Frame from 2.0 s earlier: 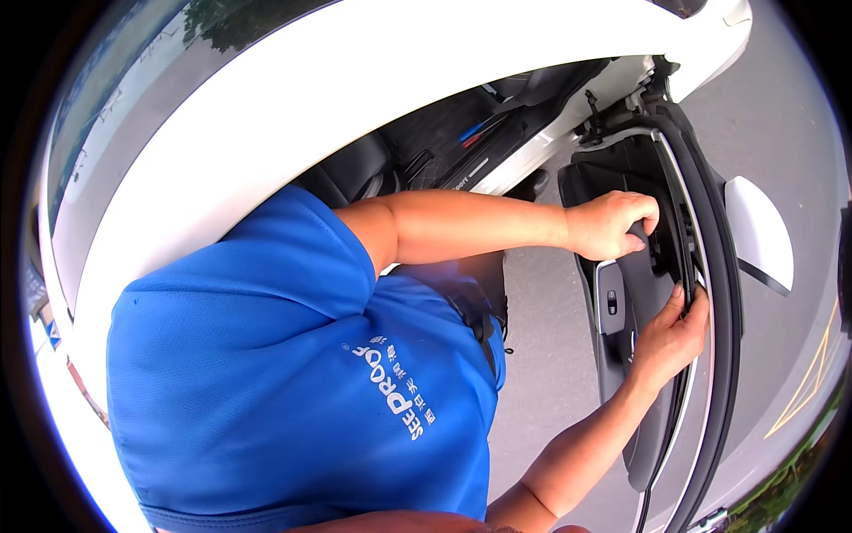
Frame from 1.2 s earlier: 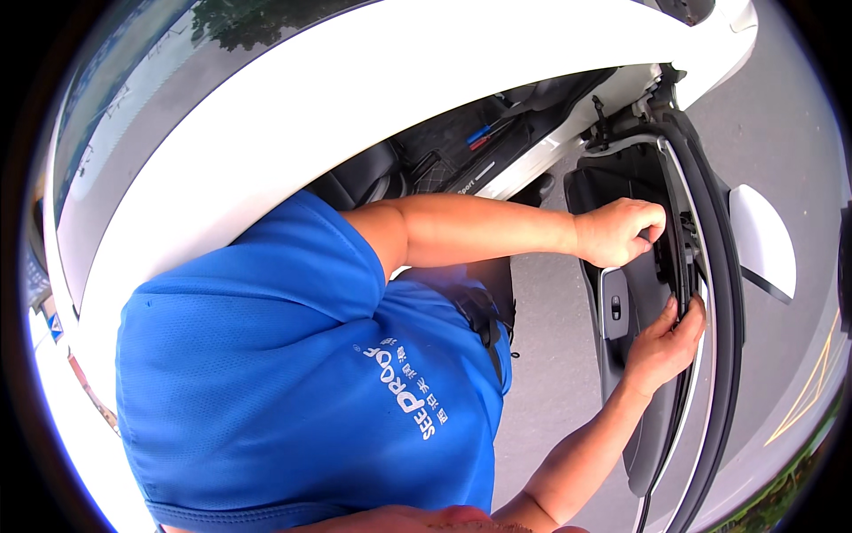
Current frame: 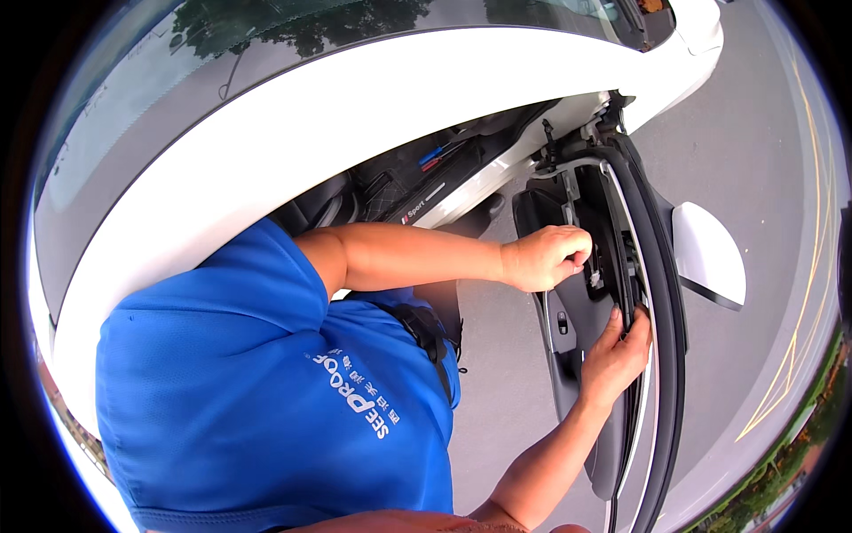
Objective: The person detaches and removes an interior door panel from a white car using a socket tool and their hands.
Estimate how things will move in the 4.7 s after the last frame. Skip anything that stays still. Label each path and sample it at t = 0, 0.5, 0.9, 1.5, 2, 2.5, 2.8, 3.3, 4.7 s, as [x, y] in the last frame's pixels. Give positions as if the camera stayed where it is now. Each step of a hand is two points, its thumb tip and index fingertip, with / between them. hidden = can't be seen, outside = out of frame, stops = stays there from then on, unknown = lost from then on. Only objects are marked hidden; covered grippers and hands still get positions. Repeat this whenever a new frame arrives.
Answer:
black interior door panel: [590, 309] [582, 307] [583, 310] [590, 308] [585, 299] [580, 295] [576, 294] [588, 292] [603, 318]
metal socket wrench: hidden hidden hidden [619, 344] [621, 327] [617, 319] [623, 311] hidden [528, 348]
left hand: [577, 268]/[573, 260] [585, 268]/[580, 260] [587, 254]/[587, 218] [599, 233]/[599, 193] [603, 233]/[602, 189] [600, 223]/[602, 178] unknown
right hand: [619, 312]/[636, 309] [600, 319]/[619, 314] [607, 319]/[623, 313] [625, 309]/[646, 319] [631, 295]/[650, 307] [625, 286]/[644, 300] [632, 280]/[651, 291] [630, 274]/[644, 283] [579, 304]/[561, 307]

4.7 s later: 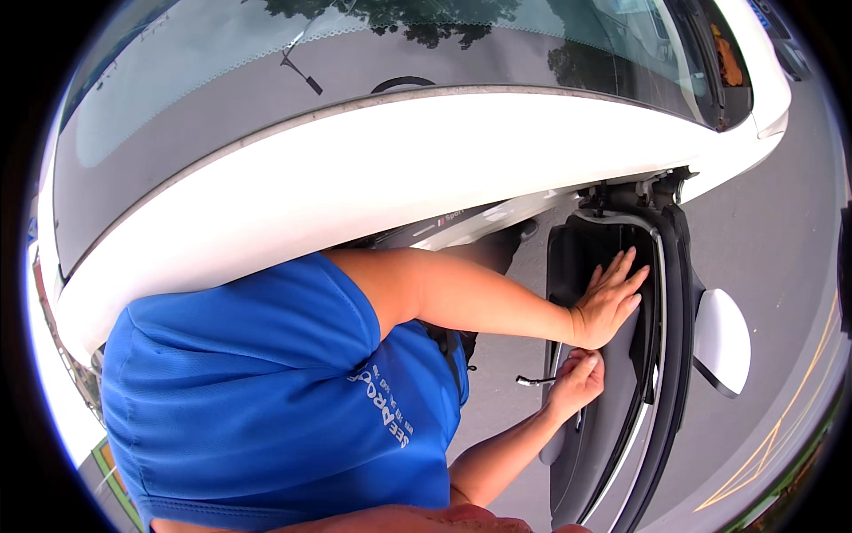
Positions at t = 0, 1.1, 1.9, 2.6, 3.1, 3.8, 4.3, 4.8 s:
black interior door panel: [615, 370] [610, 348] [588, 342] [592, 331] [602, 337] [607, 329] [592, 333] [592, 330]
metal socket wrench: [537, 381] [560, 363] [550, 275] [652, 209] [650, 210] [652, 206] [650, 211] [653, 234]
left hand: [636, 298]/[644, 266] [616, 245]/[632, 214] [538, 277]/[552, 271] [638, 247]/[634, 217] [631, 248]/[629, 221] [637, 242]/[630, 215] [637, 248]/[629, 221] [643, 238]/[640, 225]
right hand: [595, 351]/[577, 350] [587, 348]/[590, 338] [568, 306]/[582, 299] [609, 371]/[651, 423] [591, 228]/[638, 242] [625, 326]/[647, 394] [627, 335]/[657, 362] [634, 352]/[650, 367]

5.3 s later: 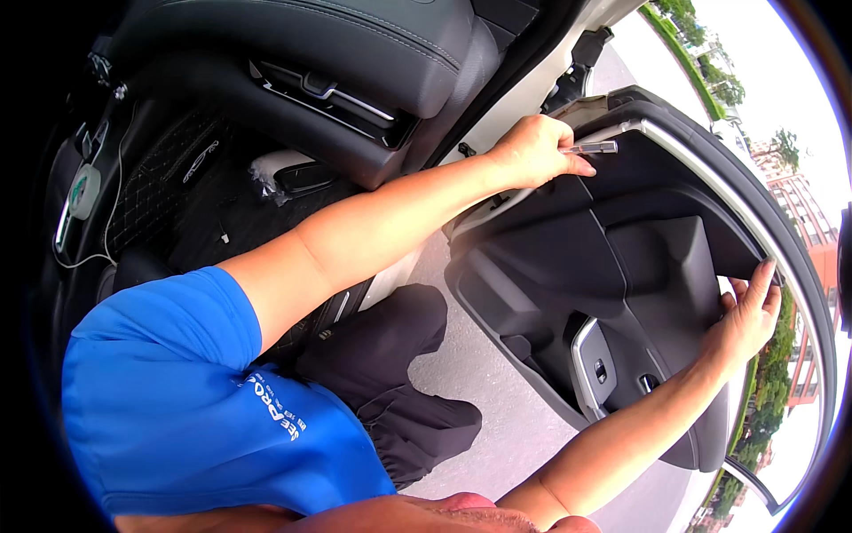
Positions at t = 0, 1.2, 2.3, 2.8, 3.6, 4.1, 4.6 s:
black interior door panel: [628, 317] [641, 323] [682, 305] [673, 337] [668, 303] [677, 317] [678, 322]
metal socket wrench: [588, 148] [641, 143] [662, 166] [673, 189] [673, 194] [670, 193] [679, 205]
left hand: [588, 176]/[560, 164] [635, 160]/[617, 132] [650, 178]/[681, 117] [667, 195]/[686, 137] [651, 174]/[678, 133] [647, 169]/[681, 130] [659, 187]/[685, 130]
right hand: [766, 256]/[755, 269] [746, 253]/[749, 256] [715, 263]/[739, 257] [718, 268]/[720, 267] [687, 265]/[690, 274] [636, 302]/[695, 295] [641, 307]/[692, 300]

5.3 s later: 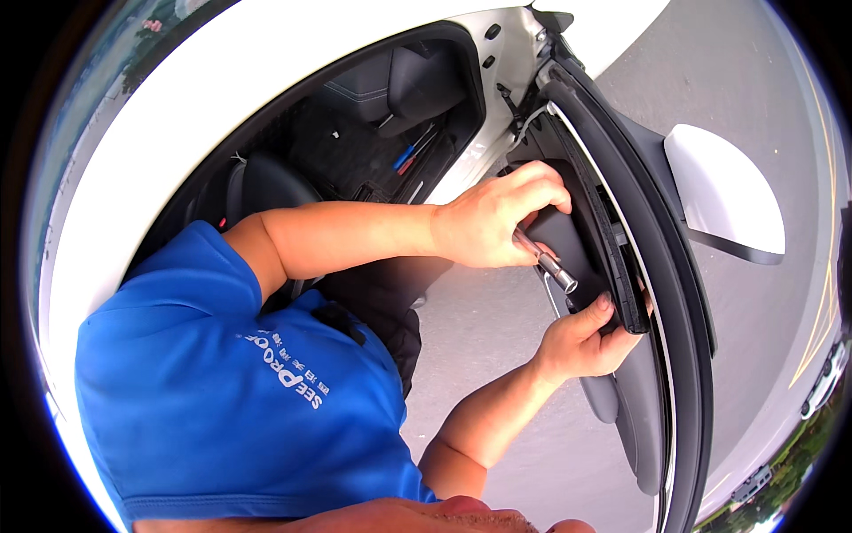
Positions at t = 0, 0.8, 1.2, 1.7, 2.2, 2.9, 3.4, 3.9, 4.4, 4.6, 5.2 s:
black interior door panel: [586, 293] [585, 277] [582, 283] [570, 276] [572, 272] [590, 273] [584, 270] [576, 285] [584, 286] [588, 276] [593, 278]
metal socket wrench: [547, 263] [568, 223] [565, 225] [536, 220] [523, 225] [558, 222] [565, 208] [563, 202] [566, 199] [576, 206] [575, 209]
left hand: [545, 262]/[566, 211] [560, 258]/[555, 217] [565, 263]/[555, 225] [539, 269]/[531, 226] [517, 262]/[535, 213] [546, 259]/[565, 204] [560, 252]/[565, 214] [561, 243]/[559, 220] [558, 240]/[563, 209] [568, 251]/[573, 210] [561, 241]/[570, 205]
right hand: [615, 295]/[643, 290] [601, 288]/[638, 283] [607, 301]/[630, 298] [592, 309]/[624, 284] [609, 299]/[635, 258] [620, 272]/[651, 271] [626, 275]/[659, 295] [647, 262]/[680, 268] [515, 387]/[546, 341] [554, 315]/[595, 283] [649, 355]/[687, 384]

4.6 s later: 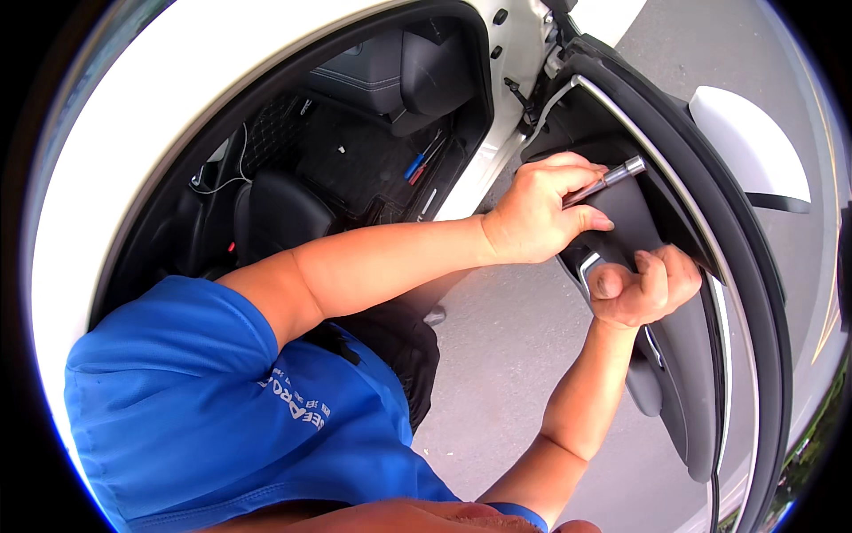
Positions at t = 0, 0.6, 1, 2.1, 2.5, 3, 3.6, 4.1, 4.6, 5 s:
black interior door panel: [634, 247] [638, 251] [632, 252] [626, 251] [619, 256] [617, 253] [606, 238] [612, 246] [623, 258] [614, 253]
metal socket wrench: [607, 179] [606, 182] [576, 189] [594, 167] [594, 185] [578, 182] [589, 197] [603, 191] [626, 185] [620, 171]
left hand: [605, 227]/[604, 183] [596, 218]/[600, 179] [574, 227]/[582, 168] [592, 222]/[591, 181] [587, 234]/[587, 194] [581, 233]/[581, 168] [572, 227]/[604, 164] [585, 238]/[620, 162] [586, 248]/[632, 159] [579, 236]/[629, 150]
right hand: [612, 289]/[646, 251] [709, 322]/[745, 351] [671, 351]/[733, 343] [660, 238]/[686, 238] [644, 254]/[692, 259] [628, 270]/[676, 265] [599, 231]/[654, 214] [611, 223]/[668, 218] [599, 237]/[674, 219] [595, 236]/[676, 221]

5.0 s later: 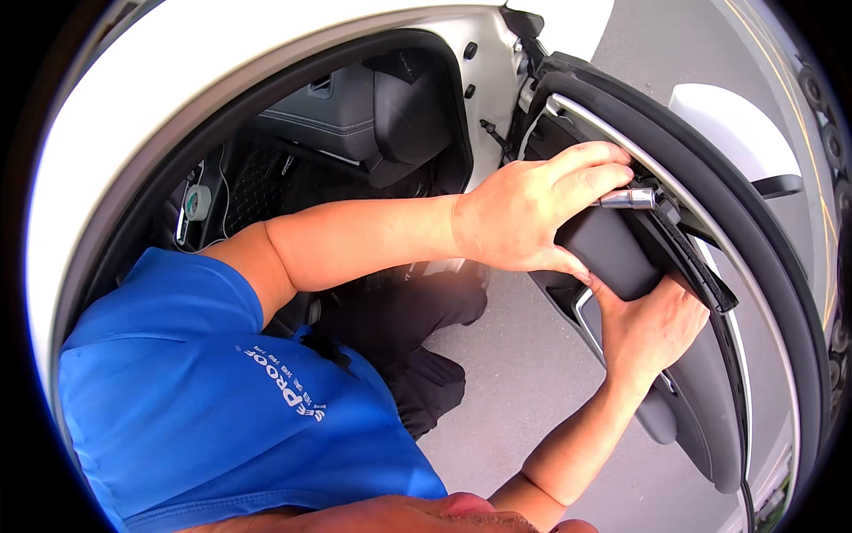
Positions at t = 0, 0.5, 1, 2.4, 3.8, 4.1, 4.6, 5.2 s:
black interior door panel: [620, 286] [608, 303] [611, 299] [595, 297] [609, 282] [616, 281] [607, 286] [590, 289]
metal socket wrench: [619, 199] [649, 199] [647, 209] hidden [556, 101] [564, 100] [605, 177] [626, 170]
left hand: [582, 275]/[627, 174] [601, 256]/[641, 161] [610, 264]/[641, 171] [635, 251]/[673, 174] [560, 136]/[545, 124] [568, 141]/[547, 123] [598, 217]/[587, 177] [619, 214]/[612, 146]
right hand: [596, 273]/[677, 241] [619, 260]/[697, 252] [623, 262]/[691, 268] [729, 260]/[759, 265] [714, 213]/[748, 222] [719, 226]/[738, 268] [712, 225]/[750, 249] [695, 268]/[758, 309]

